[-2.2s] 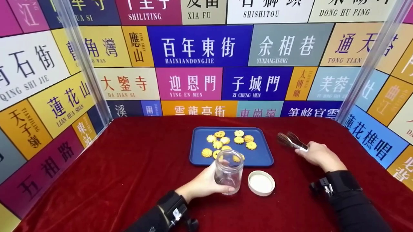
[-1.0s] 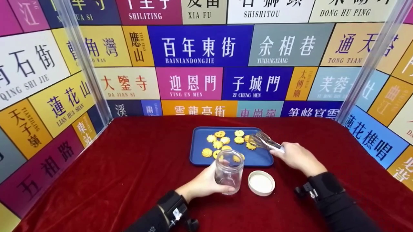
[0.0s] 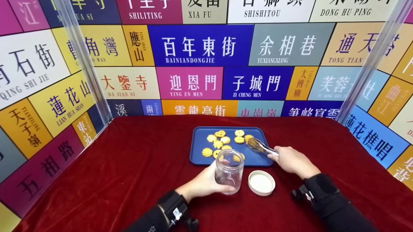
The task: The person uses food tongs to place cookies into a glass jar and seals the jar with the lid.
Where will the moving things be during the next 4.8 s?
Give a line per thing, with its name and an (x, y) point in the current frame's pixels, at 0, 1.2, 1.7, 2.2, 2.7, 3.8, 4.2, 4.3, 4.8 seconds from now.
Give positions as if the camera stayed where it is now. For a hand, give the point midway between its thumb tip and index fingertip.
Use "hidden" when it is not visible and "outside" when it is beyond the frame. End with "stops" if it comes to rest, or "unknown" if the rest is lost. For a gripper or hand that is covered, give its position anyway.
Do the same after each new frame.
metal food tongs with white handle: (265, 148) (267, 128) (260, 131) (256, 148) (256, 152) (257, 143) (260, 144) (259, 147) (258, 153)
yellow flower-shaped cookie: (252, 145) (247, 119) (237, 123) (230, 145) (228, 151) (229, 182) stops
right hand: (275, 155) (281, 136) (277, 138) (273, 152) (272, 156) (271, 148) (273, 150) (272, 152) (268, 157)

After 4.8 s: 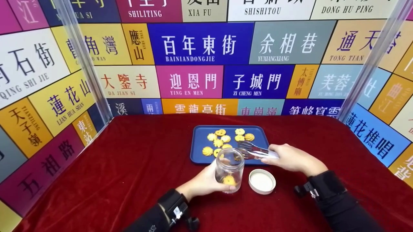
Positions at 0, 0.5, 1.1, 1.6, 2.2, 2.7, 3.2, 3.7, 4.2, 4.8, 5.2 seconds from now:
metal food tongs with white handle: (258, 152) (260, 154) (262, 151) (261, 151) (264, 146) (266, 138) (261, 136) (254, 149) (253, 151) (254, 148) (255, 143)
yellow butter cookie: (237, 157) (244, 152) (248, 150) (247, 150) (249, 145) (250, 136) (243, 135) (233, 149) (232, 153) (226, 179) (226, 179)
right hand: (269, 156) (270, 157) (274, 156) (274, 157) (276, 152) (279, 144) (274, 142) (269, 155) (267, 156) (268, 152) (268, 148)

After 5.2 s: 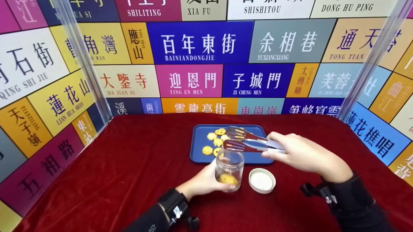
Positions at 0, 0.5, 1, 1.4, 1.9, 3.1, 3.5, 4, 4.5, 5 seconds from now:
metal food tongs with white handle: (254, 142) (261, 131) (265, 131) (263, 133) (262, 135) (263, 137) (266, 136) (269, 129) (270, 123) (268, 121)
golden swirl cookie: (249, 136) (249, 136) (249, 136) (249, 136) (249, 136) (251, 135) (254, 133) (256, 125) (254, 117) (249, 116)
right hand: (268, 147) (273, 138) (276, 137) (274, 137) (272, 141) (273, 145) (276, 142) (280, 134) (281, 129) (280, 128)

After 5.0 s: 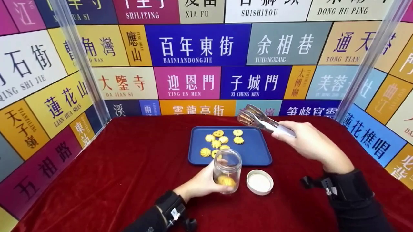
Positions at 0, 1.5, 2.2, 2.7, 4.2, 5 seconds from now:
metal food tongs with white handle: (265, 123) (253, 149) (253, 149) (254, 143) (253, 139) (250, 142)
golden swirl cookie: (247, 117) (229, 150) (229, 179) stops
right hand: (277, 129) (267, 154) (268, 153) (267, 147) (265, 145) (262, 147)

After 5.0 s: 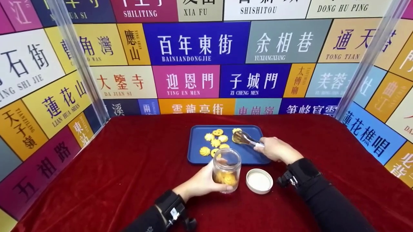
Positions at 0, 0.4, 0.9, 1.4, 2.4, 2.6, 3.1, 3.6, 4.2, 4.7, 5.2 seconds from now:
metal food tongs with white handle: (250, 140) (250, 142) (256, 144) (262, 137) (263, 125) (261, 128) (255, 143) (255, 151) (254, 149) (253, 148) (256, 137)
yellow ridged cookie: (237, 138) (238, 138) (242, 140) (248, 132) (237, 114) (234, 120) (227, 138) (226, 149) (224, 158) (222, 176) (222, 176)
right hand: (261, 146) (264, 148) (269, 150) (275, 143) (276, 131) (275, 134) (270, 147) (271, 154) (269, 153) (268, 152) (269, 141)

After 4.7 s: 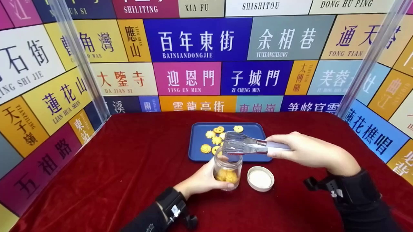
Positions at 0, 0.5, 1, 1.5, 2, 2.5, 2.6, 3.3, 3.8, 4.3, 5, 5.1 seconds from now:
metal food tongs with white handle: (255, 146) (258, 134) (249, 143) (240, 149) (238, 151) (237, 151) (236, 150) (235, 149) (255, 150) (256, 145) (256, 141) (258, 138)
round cookie with dark spots: (216, 150) (216, 150) (216, 150) (216, 150) (216, 148) (215, 148) (215, 147) (220, 146) (242, 147) (244, 144) (244, 139) (245, 136)
right hand: (270, 149) (271, 139) (263, 147) (252, 154) (253, 157) (251, 156) (250, 155) (249, 153) (267, 153) (269, 152) (270, 148) (271, 145)

